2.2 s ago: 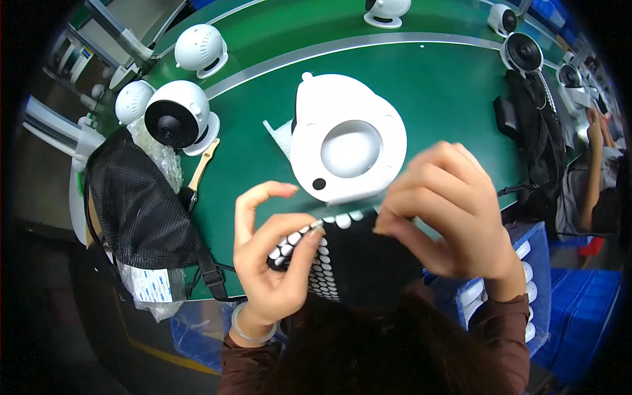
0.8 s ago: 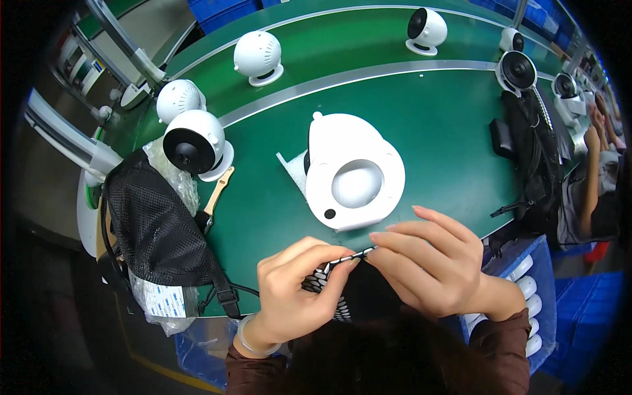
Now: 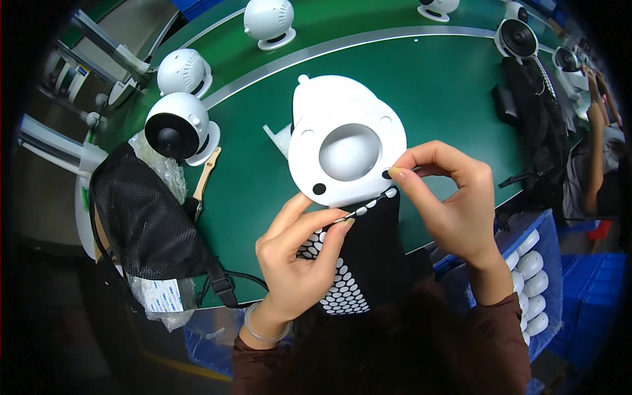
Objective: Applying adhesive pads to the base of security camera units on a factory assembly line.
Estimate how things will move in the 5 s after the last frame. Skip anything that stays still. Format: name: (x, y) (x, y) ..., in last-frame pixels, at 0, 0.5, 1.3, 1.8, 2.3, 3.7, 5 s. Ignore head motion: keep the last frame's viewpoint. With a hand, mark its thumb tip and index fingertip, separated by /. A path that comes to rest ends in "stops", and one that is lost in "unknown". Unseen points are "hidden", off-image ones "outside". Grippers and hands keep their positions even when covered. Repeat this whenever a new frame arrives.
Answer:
black adhesive pad sheet with white dots: (359, 255) (348, 261) (352, 269) (359, 254) (356, 252) (361, 263) (362, 287)
white round security camera: (184, 74) (184, 74) (184, 74) (184, 74) (184, 74) (312, 16) (469, 54)
small round black pad: (387, 175) (384, 189) stops
left hand: (342, 223)/(339, 210) (318, 239)/(317, 228) (332, 240)/(333, 229) (336, 228)/(335, 215) (336, 229)/(335, 214) (330, 254)/(331, 241) (327, 276)/(323, 273)
right hand: (398, 173)/(402, 166) (410, 174)/(417, 161) (423, 251)/(399, 242) (408, 128)/(410, 125) (402, 126)/(407, 124) (289, 20)/outside (401, 262)/(405, 245)

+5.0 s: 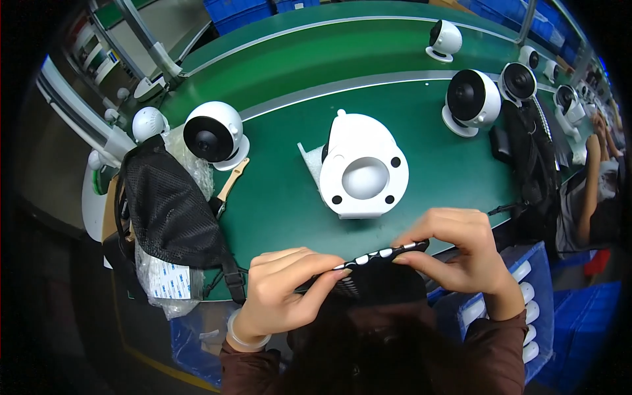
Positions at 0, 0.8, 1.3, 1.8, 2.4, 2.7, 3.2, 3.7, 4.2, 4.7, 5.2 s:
black adhesive pad sheet with white dots: (367, 276) (369, 262) (366, 262) (366, 252) (366, 249) (367, 245) (334, 265) (339, 265) (333, 268) (335, 264) (377, 265)
white round security camera: (362, 165) (362, 165) (362, 165) (362, 165) (362, 165) (360, 161) (313, 53) (321, 50) (349, 39) stops
white round security camera: (150, 124) (150, 124) (150, 124) (150, 124) (150, 124) (150, 124) (150, 124) (150, 124) (231, 64) (266, 61) (371, 173)
left hand: (338, 268)/(336, 263) (345, 253)/(345, 236) (358, 248)/(357, 235) (349, 229)/(346, 218) (353, 229)/(349, 218) (350, 229)/(347, 216) (303, 255)/(300, 248) (313, 264)/(311, 255) (315, 266)/(313, 257) (315, 256)/(314, 247) (364, 248)/(361, 239)
right hand: (400, 258)/(403, 243) (406, 238)/(407, 225) (386, 246)/(383, 237) (364, 158)/(365, 152) (364, 160)/(369, 149) (355, 155)/(356, 140) (304, 56)/(301, 48) (350, 70)/(339, 70) (261, 93)/(242, 54) (277, 76)/(292, 33) (371, 142)/(380, 134)

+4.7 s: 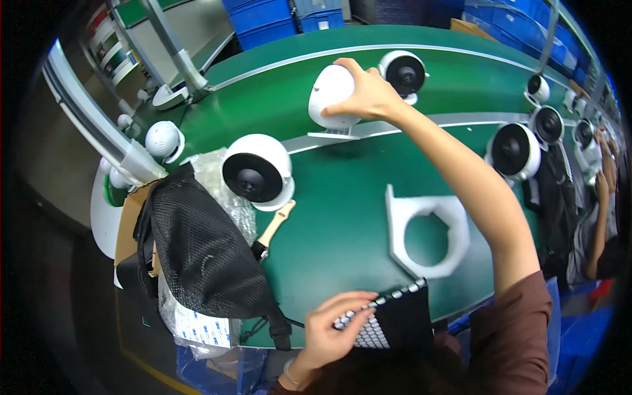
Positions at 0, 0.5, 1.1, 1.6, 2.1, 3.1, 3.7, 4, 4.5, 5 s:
black adhesive pad sheet with white dots: (388, 318) (430, 321) (424, 321) (419, 311) (433, 322) (427, 312) (421, 312) (413, 311) (421, 317) (420, 305)
white round security camera: (334, 101) (434, 235) (429, 229) stops
left hand: (368, 310)/(369, 303) (420, 305)/(419, 298) (407, 306)/(408, 296) (398, 309)/(398, 304) (421, 309)/(426, 299) (413, 287)/(413, 277) (414, 288)/(415, 279) (397, 301)/(397, 292) (404, 305)/(411, 296) (404, 293)/(405, 280)
right hand: (328, 112)/(342, 62) (434, 203)/(433, 186) unknown

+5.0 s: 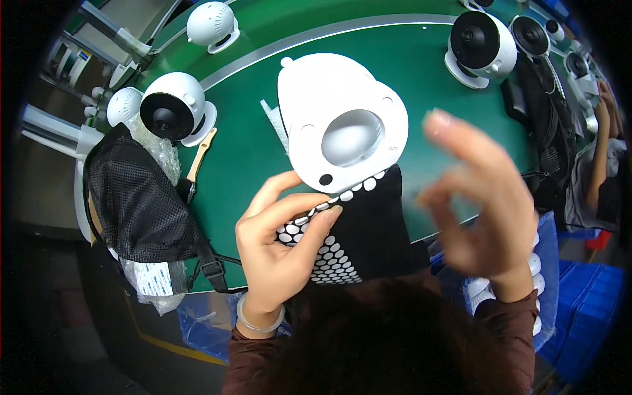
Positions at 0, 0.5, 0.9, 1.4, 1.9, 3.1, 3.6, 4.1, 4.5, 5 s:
black adhesive pad sheet with white dots: (354, 230) (357, 227) (356, 226) (344, 233) (347, 235) (354, 224) (347, 251) (355, 266) (351, 232) (352, 226)
small round black pad: hidden hidden hidden hidden hidden hidden hidden (359, 236) (344, 192) (322, 134)
left hand: (330, 213)/(326, 195) (332, 212)/(330, 193) (331, 213)/(328, 194) (315, 224)/(316, 210) (325, 224)/(327, 207) (328, 207)/(325, 190) (330, 247)/(323, 220) (334, 242)/(336, 231) (324, 212)/(320, 200) (332, 197)/(325, 184)
right hand: (437, 184)/(434, 177) (411, 147)/(411, 143) (406, 153)/(408, 144) (414, 181)/(411, 167) (423, 207)/(419, 196) (392, 96)/(400, 91) (380, 232)/(380, 207) (384, 234)/(370, 218) (382, 242)/(377, 233) (342, 125)/(345, 116)

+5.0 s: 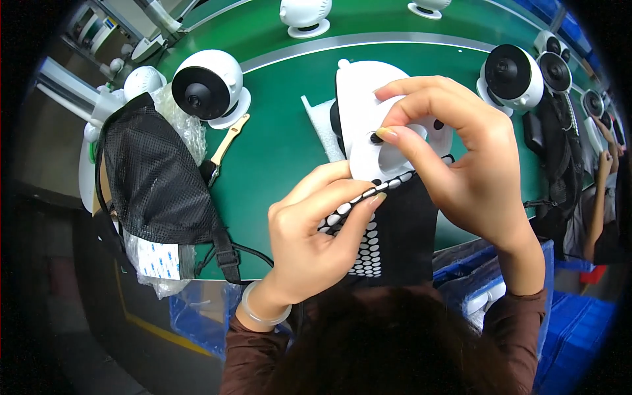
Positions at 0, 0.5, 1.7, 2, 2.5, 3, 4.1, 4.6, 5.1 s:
black adhesive pad sheet with white dots: (387, 227) (388, 226) (355, 262) (355, 253) (350, 259) (352, 267) (356, 267) (394, 265) (393, 227)
white round security camera: (383, 118) (383, 118) (259, 14) (303, 12) (430, 6) stops
white round security camera: (305, 14) (305, 14) (305, 14) (305, 14) outside (560, 43) (528, 57) stops
white round security camera: (144, 83) (144, 83) (144, 83) (144, 83) (144, 83) (144, 83) (239, 13) (397, 146) (401, 118)
left hand: (370, 198)/(367, 184) (376, 197)/(370, 183) (328, 255)/(327, 245) (332, 251)/(330, 241) (323, 249)/(323, 240) (322, 254)/(324, 244) (340, 250)/(341, 239) (401, 244)/(399, 236) (369, 197)/(366, 184)
right hand: (396, 132)/(401, 124) (399, 132)/(401, 125) (294, 22)/(288, 20) (335, 36)/(323, 33) outside (556, 47)/(568, 32) (243, 27)/outside (372, 60)/(403, 106) (393, 125)/(371, 73)

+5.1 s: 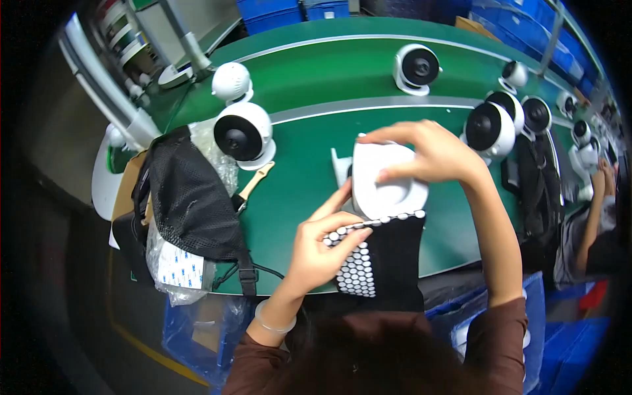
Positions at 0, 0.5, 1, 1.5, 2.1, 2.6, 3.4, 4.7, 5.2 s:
black adhesive pad sheet with white dots: (381, 257) (385, 278) (393, 278) (383, 267) (382, 263) (377, 266) (372, 265) (377, 264) (374, 276)
small round black pad: hidden hidden hidden (379, 214) (370, 210) (365, 208) stops
left hand: (364, 234)/(362, 225) (363, 262)/(365, 249) (378, 260)/(381, 253) (370, 243)/(370, 232) (375, 239)/(376, 229) (370, 240)/(370, 231) (352, 250)/(352, 240) (366, 244)/(368, 233) (357, 270)/(357, 244)
right hand: (383, 182)/(370, 141) (406, 262)/(414, 249) (420, 256)/(423, 247) (395, 215)/(395, 206) (385, 206)/(388, 202) (387, 198)/(391, 187) (416, 245)/(414, 239) (416, 206)/(422, 205) (407, 265)/(412, 251)

